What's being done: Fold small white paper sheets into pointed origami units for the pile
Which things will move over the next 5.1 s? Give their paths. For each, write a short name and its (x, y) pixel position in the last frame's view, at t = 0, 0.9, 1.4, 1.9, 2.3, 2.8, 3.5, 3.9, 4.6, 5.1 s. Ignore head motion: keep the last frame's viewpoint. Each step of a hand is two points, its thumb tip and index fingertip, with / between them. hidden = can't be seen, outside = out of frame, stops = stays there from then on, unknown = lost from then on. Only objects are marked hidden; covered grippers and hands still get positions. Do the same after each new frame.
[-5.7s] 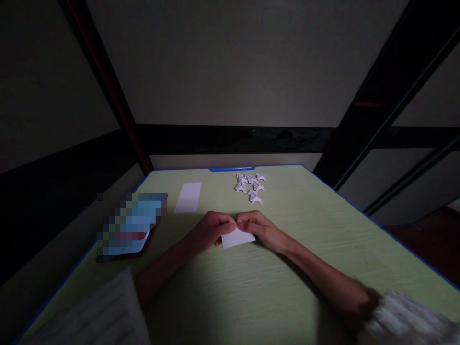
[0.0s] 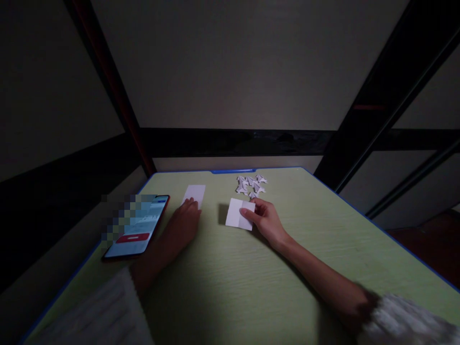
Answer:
creased white paper sheet: (240, 214) (240, 215) (236, 218) (228, 215) (238, 218) (231, 216) (236, 221) (236, 227) stops
left hand: (197, 210)/(199, 206) (191, 203)/(192, 210) (236, 215)/(236, 220) (228, 209)/(223, 222) (238, 221)/(237, 223) (233, 215)/(231, 219) (244, 226)/(237, 235) (246, 228)/(235, 238) (244, 227)/(238, 238) (241, 227)/(241, 239)
right hand: (240, 211)/(249, 214) (240, 211)/(248, 214) (236, 215)/(244, 216) (236, 213)/(242, 219) (242, 207)/(247, 211) (235, 223)/(241, 218) (239, 240)/(243, 233) (241, 241)/(240, 236) (241, 238)/(242, 235) (243, 236)/(240, 234)

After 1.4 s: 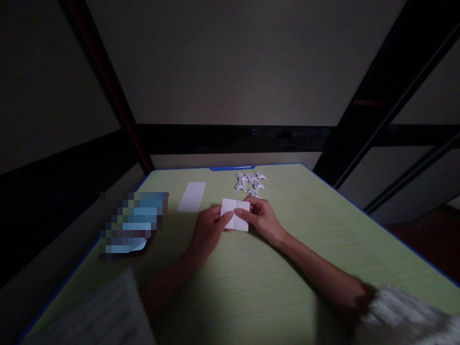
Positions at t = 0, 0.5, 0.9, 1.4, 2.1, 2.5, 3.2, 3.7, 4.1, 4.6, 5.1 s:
creased white paper sheet: (235, 215) (227, 211) (237, 214) (230, 213) (235, 217) (235, 223) (236, 224) (237, 225) (236, 224) (236, 215) (222, 204)
left hand: (235, 211)/(235, 216) (227, 206)/(222, 218) (237, 217)/(237, 220) (232, 211)/(230, 215) (243, 222)/(236, 231) (245, 224)/(235, 234) (243, 223)/(237, 234) (241, 223)/(240, 235) (238, 234)/(241, 231) (237, 222)/(237, 221) (206, 195)/(205, 201)
right hand: (235, 211)/(243, 212) (235, 209)/(241, 215) (241, 203)/(246, 207) (234, 219)/(240, 214) (239, 235)/(243, 229) (240, 236)/(239, 232) (240, 234)/(241, 231) (242, 232)/(239, 230) (243, 233)/(239, 229) (235, 218)/(234, 219) (232, 220)/(239, 225)

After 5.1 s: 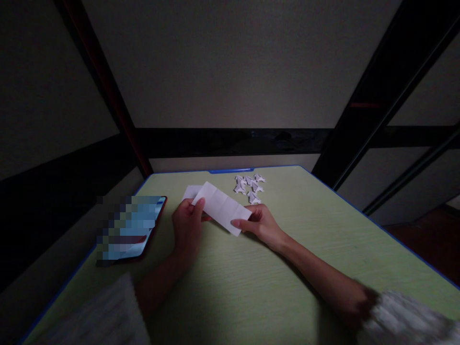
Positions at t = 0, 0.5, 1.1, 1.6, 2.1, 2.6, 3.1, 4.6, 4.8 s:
creased white paper sheet: (221, 208) (217, 209) (239, 229) (231, 226) (234, 231) (234, 230) (234, 228) (232, 232) (231, 233)
left hand: (205, 199)/(204, 205) (203, 198)/(202, 205) (236, 220)/(232, 217) (229, 215)/(228, 208) (229, 216)/(239, 212) (230, 218)/(236, 207) (227, 216)/(229, 209) (233, 220)/(235, 218) (233, 218)/(234, 218)
right hand: (231, 224)/(239, 229) (232, 219)/(240, 226) (240, 207)/(249, 216) (239, 206)/(245, 219) (243, 205)/(252, 202) (236, 212)/(239, 217) (240, 208)/(247, 214) (237, 216)/(241, 219) (237, 217)/(242, 220)

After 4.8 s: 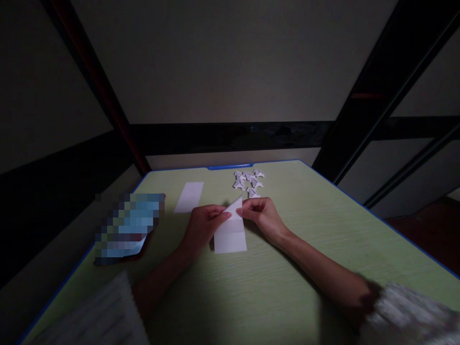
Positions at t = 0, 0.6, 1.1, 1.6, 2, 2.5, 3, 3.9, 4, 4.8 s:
creased white paper sheet: (231, 229) (230, 231) (233, 232) (237, 238) (233, 242) (232, 247) (236, 246) (247, 250) stops
left hand: (232, 214)/(233, 214) (233, 216)/(232, 217) (236, 221)/(233, 218) (238, 222)/(237, 225) (239, 224)/(236, 232) (241, 227)/(236, 236) (241, 226)/(237, 235) (232, 216)/(228, 218) (233, 218)/(227, 220) (224, 209)/(221, 225)
right hand: (236, 213)/(241, 216) (240, 204)/(244, 196) (241, 202)/(241, 201) (239, 205)/(240, 203) (240, 206)/(240, 205) (241, 209)/(244, 207) (241, 207)/(244, 208) (229, 219)/(234, 226) (228, 222)/(234, 229) (226, 226)/(238, 230)

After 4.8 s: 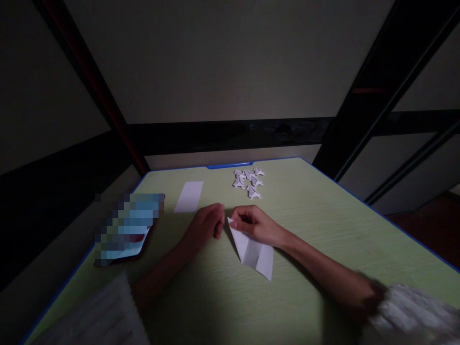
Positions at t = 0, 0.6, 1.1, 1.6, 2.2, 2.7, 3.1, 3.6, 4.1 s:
creased white paper sheet: (251, 249) (236, 220) (234, 221) (238, 224) (240, 225) (238, 227) (237, 230) stops
left hand: (223, 207)/(221, 224) (214, 202)/(214, 210) (213, 203)/(212, 210) (223, 205)/(222, 211) (226, 207)/(225, 213) (230, 210)/(229, 212) (228, 212)/(226, 216) (229, 213)/(227, 219) (229, 214)/(224, 222)
right hand: (225, 225)/(237, 228) (233, 216)/(239, 210) (237, 209)/(232, 215) (233, 214)/(235, 218) (231, 213)/(237, 213) (230, 216)/(241, 213) (229, 222)/(233, 217) (227, 221)/(232, 228) (231, 219)/(232, 230)

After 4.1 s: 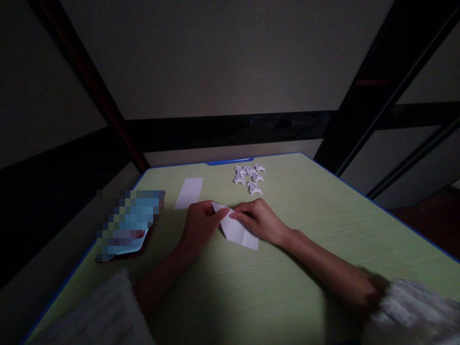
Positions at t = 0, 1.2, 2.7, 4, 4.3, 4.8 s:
creased white paper sheet: (238, 229) (234, 236) (237, 222) (232, 218) (235, 212) (238, 206)
left hand: (229, 210)/(224, 218) (225, 197)/(220, 211) (225, 199)/(224, 210) (224, 199)/(217, 217) (226, 202)/(223, 215) (214, 193)/(210, 219)
right hand: (232, 215)/(233, 226) (227, 218)/(237, 226) (235, 208)/(242, 216) (233, 204)/(240, 214) (237, 200)/(243, 210) (242, 195)/(248, 205)

